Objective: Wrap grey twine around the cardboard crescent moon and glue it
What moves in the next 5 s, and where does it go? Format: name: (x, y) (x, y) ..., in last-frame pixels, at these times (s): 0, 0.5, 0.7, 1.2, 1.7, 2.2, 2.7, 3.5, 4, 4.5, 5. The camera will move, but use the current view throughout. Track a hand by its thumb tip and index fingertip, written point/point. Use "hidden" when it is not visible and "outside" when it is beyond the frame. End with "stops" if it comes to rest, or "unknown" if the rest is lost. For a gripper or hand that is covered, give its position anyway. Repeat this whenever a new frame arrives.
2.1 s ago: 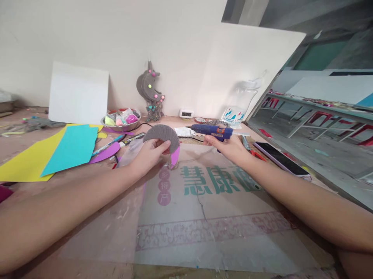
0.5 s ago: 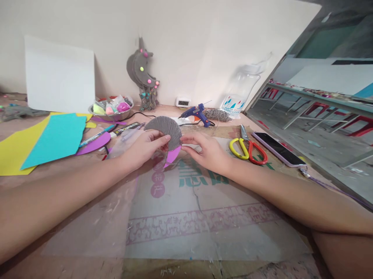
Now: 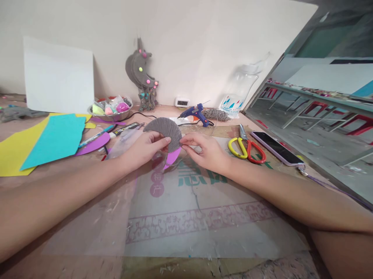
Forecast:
twine-wrapped purple crescent moon: (168, 128) (168, 129) (168, 129) (168, 128) (163, 123) (161, 122) (161, 123) (165, 126) (167, 127) (161, 122) (168, 126)
left hand: (173, 138)/(168, 149) (174, 139)/(169, 149) (173, 139)/(169, 149) (173, 138)/(169, 150) (168, 131)/(166, 141) (165, 130)/(164, 140) (166, 131)/(164, 141) (170, 135)/(166, 147) (172, 137)/(169, 148) (165, 130)/(164, 140) (174, 138)/(168, 148)
right hand: (185, 147)/(181, 143) (186, 147)/(181, 144) (187, 147)/(180, 144) (188, 145)/(181, 142) (184, 147)/(184, 149) (183, 149)/(181, 151) (187, 139)/(189, 143) (188, 135)/(191, 140) (189, 134)/(191, 139) (188, 135)/(192, 147) (178, 150)/(181, 157)

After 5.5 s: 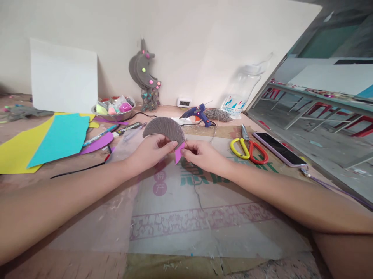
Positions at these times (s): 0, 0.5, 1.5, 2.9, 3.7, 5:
twine-wrapped purple crescent moon: (170, 128) (170, 128) (162, 122) (170, 130) stops
grey twine strand: (185, 145) (185, 144) (194, 145) (185, 142) stops
left hand: (178, 141)/(170, 151) (178, 144)/(168, 151) (172, 135)/(166, 143) (179, 148)/(171, 158) (178, 140)/(170, 155) (180, 146)/(170, 157)
right hand: (183, 152)/(184, 158) (180, 150)/(184, 158) (187, 177)/(178, 176) (184, 143)/(183, 145) (185, 140)/(186, 148) (183, 142)/(184, 148)

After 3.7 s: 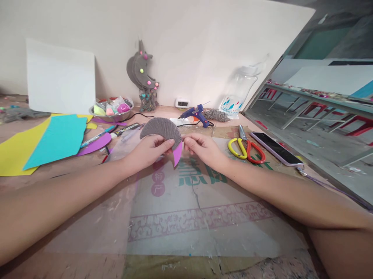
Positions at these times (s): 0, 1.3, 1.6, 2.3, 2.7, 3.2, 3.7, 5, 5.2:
left hand: (176, 140)/(168, 156) (178, 146)/(168, 157) stops
right hand: (183, 140)/(184, 148) (181, 143)/(182, 148) (181, 144)/(181, 148) (181, 146)/(181, 149) (181, 143)/(184, 152) (180, 147)/(182, 151) stops

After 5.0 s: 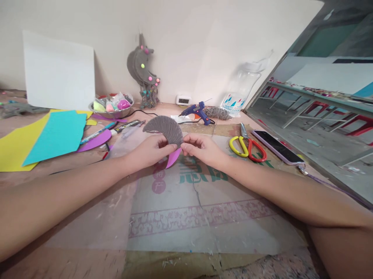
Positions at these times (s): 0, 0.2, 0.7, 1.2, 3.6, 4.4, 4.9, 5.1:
twine-wrapped purple crescent moon: (169, 128) (169, 128) (169, 128) (170, 128) (173, 130) (176, 135) stops
small metal craft knife: (189, 122) (189, 122) (189, 122) (189, 122) (175, 115) (195, 148) (195, 149) (194, 151)
right hand: (181, 146)/(182, 150) (180, 146)/(183, 150) (181, 145)/(183, 150) (180, 146)/(183, 151) (179, 120)/(178, 118) (198, 153)/(190, 142) (196, 153)/(194, 149) (195, 154)/(193, 149)

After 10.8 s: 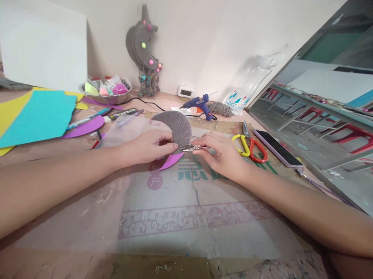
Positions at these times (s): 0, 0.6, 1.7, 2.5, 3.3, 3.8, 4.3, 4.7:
small metal craft knife: (194, 148) (195, 147) (194, 148) (200, 144) stops

